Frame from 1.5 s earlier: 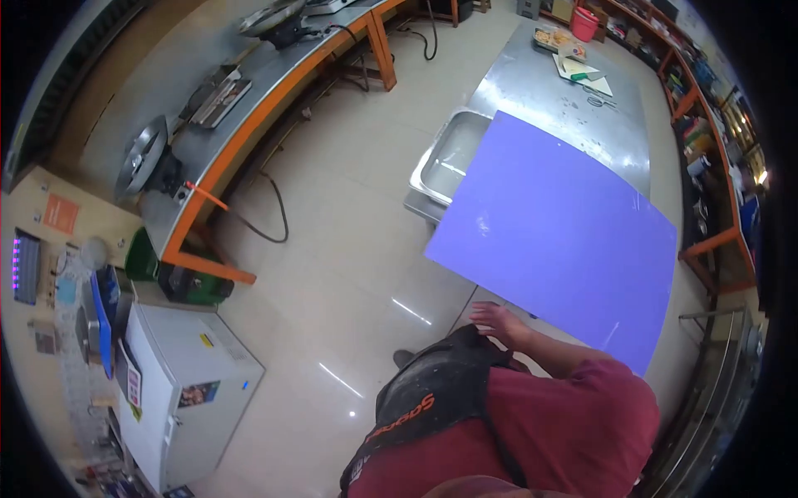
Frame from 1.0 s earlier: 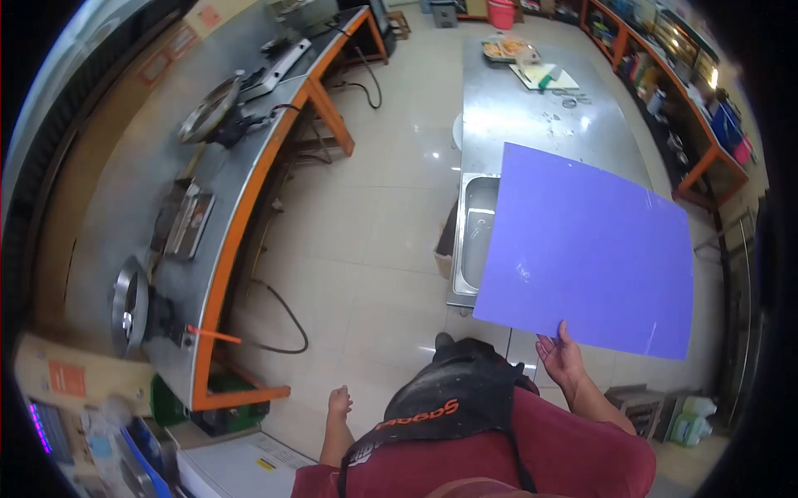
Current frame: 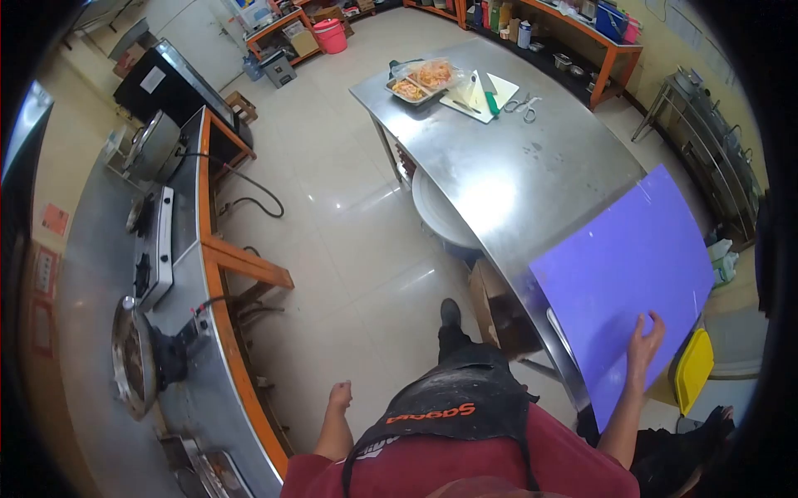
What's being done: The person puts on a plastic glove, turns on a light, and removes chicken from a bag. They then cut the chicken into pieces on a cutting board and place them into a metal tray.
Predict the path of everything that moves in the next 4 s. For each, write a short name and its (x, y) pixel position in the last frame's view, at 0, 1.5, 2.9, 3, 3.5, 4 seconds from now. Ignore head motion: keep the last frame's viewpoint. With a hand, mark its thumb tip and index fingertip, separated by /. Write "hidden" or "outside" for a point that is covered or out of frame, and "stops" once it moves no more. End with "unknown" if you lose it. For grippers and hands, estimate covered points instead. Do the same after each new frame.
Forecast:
left hand: (351, 379)/(350, 385) (379, 75)/(387, 74) (369, 56)/(378, 67) (365, 54)/(375, 62) (371, 52)/(382, 56) (406, 63)/(445, 77)
right hand: (644, 317)/(654, 313) (387, 77)/(392, 75) (379, 82)/(380, 81) (379, 81)/(380, 81) (383, 86)/(384, 84) (373, 116)/(377, 111)

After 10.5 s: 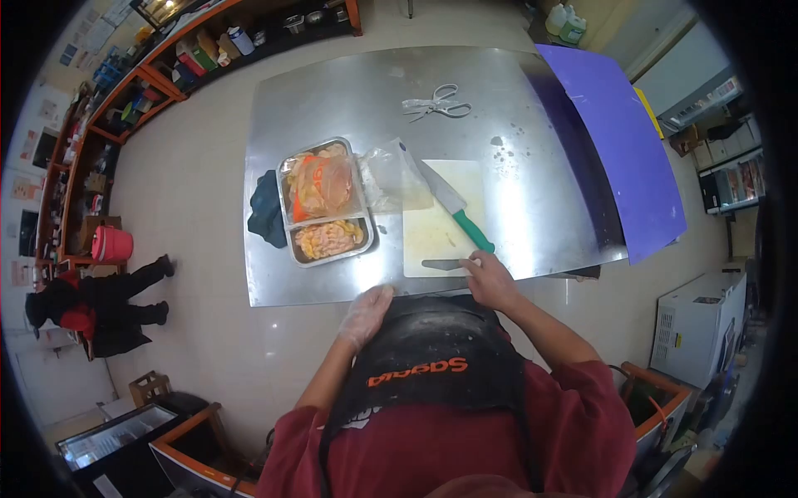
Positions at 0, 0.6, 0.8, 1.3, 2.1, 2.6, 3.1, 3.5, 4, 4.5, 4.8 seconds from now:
clear plastic bag: (353, 181) (353, 182) (346, 182) (352, 180) (352, 180) (336, 192) (330, 184) (330, 177) (331, 167) (334, 185) (350, 183)
large raw chicken piece: hidden hidden hidden hidden hidden (320, 197) (304, 188) (300, 174) (295, 165) (288, 146) (302, 147)
left hand: (387, 288)/(388, 287) (336, 177)/(330, 173) (327, 177)/(321, 171) (335, 174)/(328, 168) (343, 179)/(330, 172) (329, 200)/(318, 190) (291, 178)/(287, 180) (289, 157)/(288, 156) (287, 140)/(285, 140) (271, 122)/(280, 127) (282, 109)/(284, 113)
right hand: (473, 276)/(467, 259) (468, 255)/(470, 232) (468, 256)/(470, 232) (468, 255)/(472, 227) (482, 249)/(481, 220) (484, 249)/(484, 221) (482, 248)/(481, 220) (484, 248)/(486, 222) (485, 247)/(489, 228) stops

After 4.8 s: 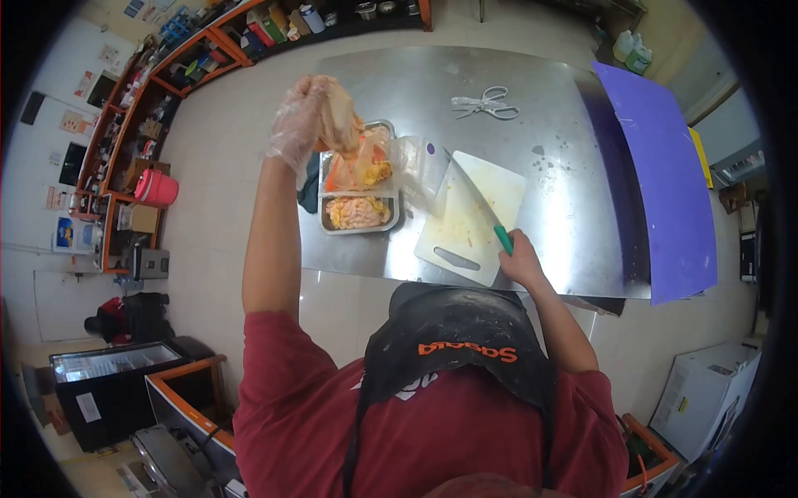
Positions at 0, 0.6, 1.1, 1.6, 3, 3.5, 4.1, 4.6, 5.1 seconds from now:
green-handled knife: (481, 202) (532, 227) (489, 221) (494, 240) (499, 244) (521, 207) (499, 233) (508, 236) (490, 237)
large raw chicken piece: (337, 117) (474, 227) (468, 221) (455, 227) (439, 227) (482, 225) (461, 227) stops
left hand: (321, 80)/(325, 85) (473, 216)/(466, 216) (464, 224)/(462, 212) (465, 226)/(464, 222) (450, 195)/(456, 207) (483, 192)/(488, 197) (437, 218)/(436, 213) (450, 228)/(442, 210) (467, 243)/(471, 231)
right hand: (506, 252)/(510, 237) (535, 280)/(539, 277) (503, 266)/(508, 267) (509, 282)/(519, 284) (522, 283)/(529, 283) (541, 249)/(544, 254) (520, 278)/(527, 280) (520, 283)/(524, 286) (495, 278)/(501, 285)

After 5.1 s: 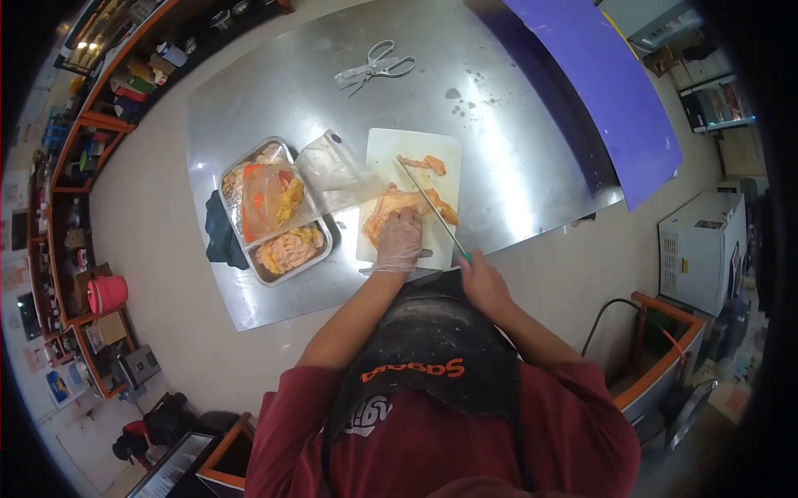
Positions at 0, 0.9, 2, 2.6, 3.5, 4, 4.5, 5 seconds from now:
green-handled knife: (436, 213) (425, 206) (446, 159) (438, 198) (433, 219) (454, 232) (460, 164) (440, 207)
large raw chicken piece: (398, 212) (399, 216) (413, 229) (412, 219) (408, 226) (394, 231) (430, 209) (401, 220)
left hand: (415, 231)/(414, 216) (389, 239)/(386, 236) (405, 207)/(409, 202) (389, 222)/(381, 217) (404, 222)/(400, 218) (378, 212)/(369, 210) (405, 185)/(398, 184) (369, 212)/(361, 207)
right hand: (460, 256)/(469, 257) (459, 246)/(467, 242) (495, 189)/(504, 190) (477, 239)/(484, 241) (471, 249)/(482, 253) (494, 259)/(505, 260) (513, 205)/(517, 223) (479, 242)/(488, 249)

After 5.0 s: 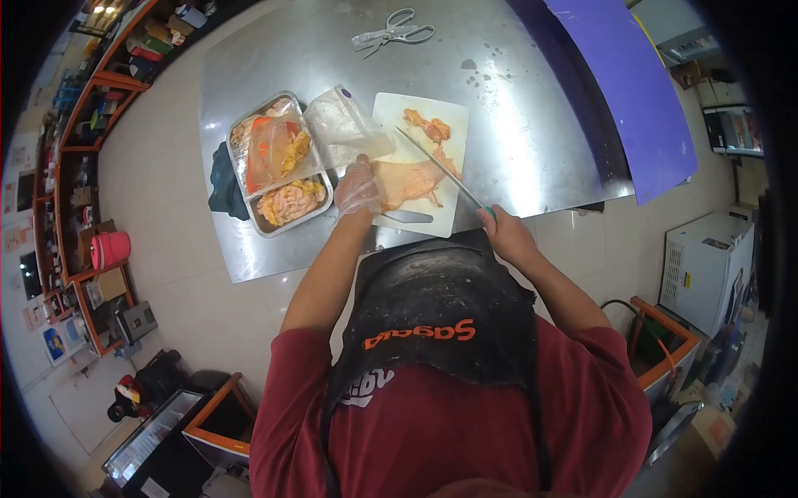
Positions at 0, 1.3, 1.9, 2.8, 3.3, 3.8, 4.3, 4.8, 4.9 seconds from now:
green-handled knife: (445, 171) (439, 187) (414, 162) (444, 143) (426, 171) (423, 172) (428, 186) (414, 167) (405, 159)
large raw chicken piece: (405, 182) (396, 182) (396, 195) (418, 183) (410, 185) (400, 181) stops
left hand: (374, 170)/(366, 166) (405, 203)/(403, 197) (385, 202)/(379, 200) (426, 155)/(423, 151) (389, 171)/(380, 177) (419, 206)/(415, 198) (417, 198)/(418, 191) (402, 194)/(403, 184) (399, 190)/(398, 184)
right hand: (482, 210)/(490, 219) (472, 223)/(485, 229) (447, 197)/(458, 204) (497, 176)/(512, 176) (467, 206)/(473, 214) (458, 218)/(466, 225) (463, 227)/(472, 236) (444, 201)/(456, 212) (432, 190)/(443, 201)

